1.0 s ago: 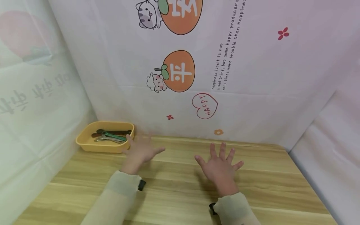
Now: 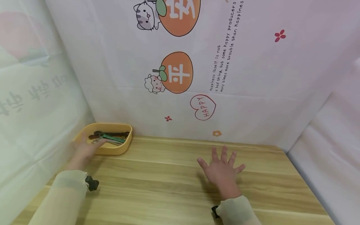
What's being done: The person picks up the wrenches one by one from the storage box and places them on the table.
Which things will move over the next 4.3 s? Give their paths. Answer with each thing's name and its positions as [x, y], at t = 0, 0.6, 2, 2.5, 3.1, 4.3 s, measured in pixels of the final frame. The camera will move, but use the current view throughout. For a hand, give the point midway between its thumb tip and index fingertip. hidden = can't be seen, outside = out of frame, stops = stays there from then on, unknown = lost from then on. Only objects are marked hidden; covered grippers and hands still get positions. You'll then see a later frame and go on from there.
yellow plastic storage box: [103, 139] [103, 139] [112, 141] [121, 144] [131, 147] [158, 154]
green combination wrench: [112, 138] [112, 138] [121, 140] [130, 143] [140, 146] [166, 154]
silver open-end wrench: hidden hidden hidden hidden [136, 149] [162, 157]
left hand: [98, 135] [83, 139] [92, 146] [103, 148] [113, 150] [139, 157]
right hand: [211, 152] [212, 153] [211, 155] [211, 155] [206, 152] [199, 154]

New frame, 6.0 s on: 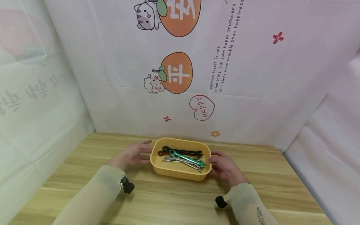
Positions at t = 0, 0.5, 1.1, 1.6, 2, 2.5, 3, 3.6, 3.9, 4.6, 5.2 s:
yellow plastic storage box: [181, 159] [182, 160] [184, 161] [187, 162] [188, 162] [189, 165] [193, 170] [196, 175] [197, 177] stops
green combination wrench: [187, 159] [188, 159] [190, 160] [192, 161] [193, 162] [194, 164] [197, 169] [200, 173] [202, 175] stops
silver open-end wrench: [183, 162] [184, 163] [186, 163] [187, 164] [188, 165] [189, 167] [193, 172] [195, 176] [197, 178] [198, 179] [198, 181]
left hand: [155, 145] [159, 149] [160, 150] [163, 151] [163, 152] [164, 154] [167, 159] [169, 163] [169, 164] [169, 166] [177, 150]
right hand: [212, 156] [212, 156] [215, 156] [217, 157] [218, 158] [220, 160] [224, 163] [228, 168] [229, 171] stops

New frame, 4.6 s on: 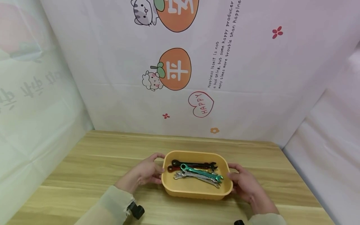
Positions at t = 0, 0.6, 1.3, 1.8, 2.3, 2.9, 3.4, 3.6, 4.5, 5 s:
green combination wrench: [202, 173] [202, 173] [202, 173] [202, 173] [201, 174] [201, 175] [201, 175] [200, 175] [195, 156] [188, 153]
left hand: [169, 163] [176, 147] [202, 156] [207, 161] [204, 163] [203, 166] [202, 167] [201, 168] [197, 155] [193, 151]

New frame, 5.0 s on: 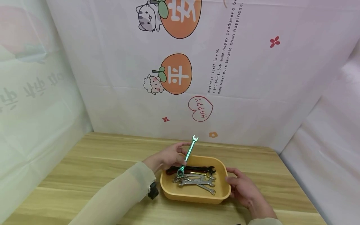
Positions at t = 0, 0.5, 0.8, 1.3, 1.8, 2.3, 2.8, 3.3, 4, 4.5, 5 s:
green combination wrench: [188, 156] [175, 150] [156, 148] [119, 158] [94, 166] [81, 168] [77, 167] stops
left hand: [193, 154] [179, 145] [159, 145] [123, 154] [97, 163] [84, 164] [79, 168] [78, 155] [168, 152] [201, 165] [204, 170]

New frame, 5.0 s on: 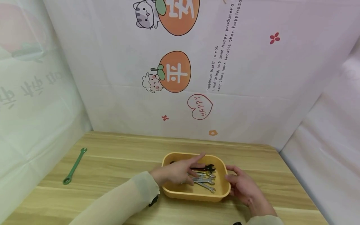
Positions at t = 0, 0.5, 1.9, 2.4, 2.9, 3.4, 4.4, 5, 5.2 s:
silver open-end wrench: [196, 181] [196, 180] [193, 171] [188, 168] [188, 166] [186, 167] [151, 156] [117, 163] [106, 166]
left hand: [203, 169] [203, 168] [196, 162] [195, 159] [195, 156] [191, 156] [155, 146] [119, 153] [109, 156]

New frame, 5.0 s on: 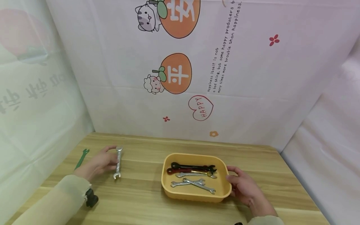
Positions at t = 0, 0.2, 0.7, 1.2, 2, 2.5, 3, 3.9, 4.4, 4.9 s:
silver open-end wrench: [119, 163] [108, 166] [92, 170] [87, 172] hidden hidden [91, 167] [84, 168] [82, 167] hidden
left hand: [121, 154] [111, 157] [95, 160] [90, 161] unknown

